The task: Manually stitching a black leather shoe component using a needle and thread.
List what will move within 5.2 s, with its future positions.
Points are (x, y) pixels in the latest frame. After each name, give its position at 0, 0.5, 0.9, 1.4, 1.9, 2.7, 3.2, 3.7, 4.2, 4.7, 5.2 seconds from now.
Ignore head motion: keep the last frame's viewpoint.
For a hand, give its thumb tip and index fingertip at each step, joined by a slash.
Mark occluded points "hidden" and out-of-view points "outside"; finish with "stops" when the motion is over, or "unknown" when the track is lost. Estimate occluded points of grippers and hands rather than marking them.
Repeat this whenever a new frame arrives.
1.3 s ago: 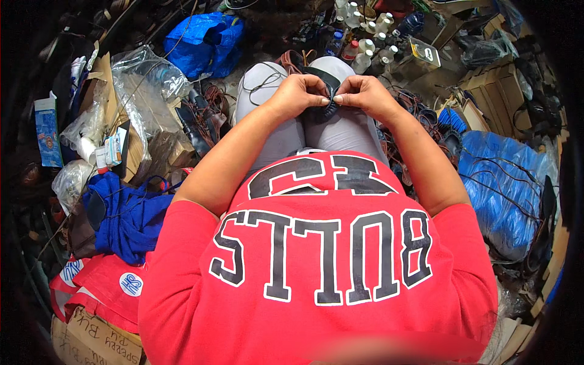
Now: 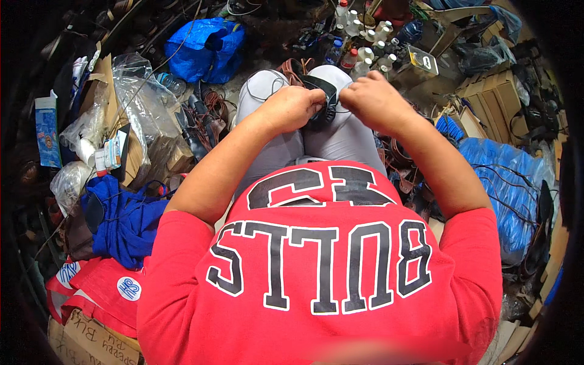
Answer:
black and brown leather shoe upper: (323, 99) (303, 99) (311, 95) (317, 98) (311, 100) (311, 100) (311, 100) (319, 106) (320, 106) stops
dark stitching thread with needles: (334, 100) (334, 93) (338, 99) (286, 114) (341, 113) (350, 108) (356, 106) (342, 102) (342, 110) (341, 110) (333, 106)
left hand: (317, 107)/(319, 104) (269, 116)/(269, 115) (299, 111)/(299, 108) (259, 124)/(261, 121) (241, 104)/(261, 117) (271, 123)/(280, 99) (247, 96)/(252, 95) (329, 107)/(327, 100) (333, 107)/(335, 104) (328, 114)/(338, 111) (323, 106)/(328, 98)
right hand: (352, 103)/(349, 103) (416, 92)/(413, 92) (338, 72)/(337, 61) (335, 104)/(341, 100) (419, 95)/(393, 90) (376, 121)/(369, 96) (392, 101)/(386, 103) (355, 100)/(349, 95) (347, 113)/(348, 109) (354, 114)/(349, 114) (348, 112)/(344, 110)

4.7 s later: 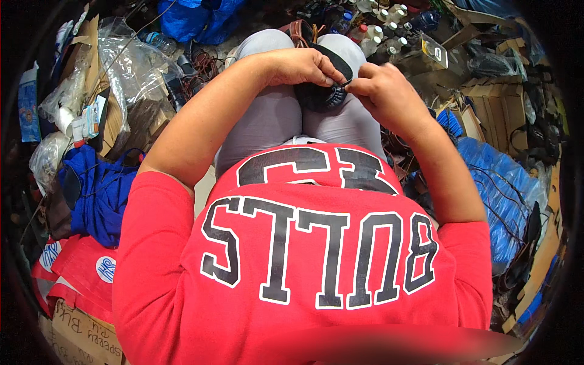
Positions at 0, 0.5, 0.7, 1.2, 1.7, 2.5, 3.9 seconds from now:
black and brown leather shoe upper: (324, 80) (321, 83) (328, 78) (320, 72) (320, 72) (327, 46) (325, 64)
dark stitching thread with needles: (346, 86) (337, 80) (347, 87) (364, 75) (361, 89) (371, 92) (359, 93)
left hand: (330, 88)/(342, 86) (326, 78)/(332, 71) (321, 79)/(322, 66) (272, 22)/(290, 46) (220, 32)/(230, 48) (280, 17)/(274, 15) (327, 106)/(323, 88)
right hand: (360, 92)/(354, 91) (352, 89)/(348, 86) (353, 84)/(350, 80) (407, 51)/(392, 56) (412, 93)/(400, 87) (358, 73)/(358, 85) (345, 72)/(351, 77)

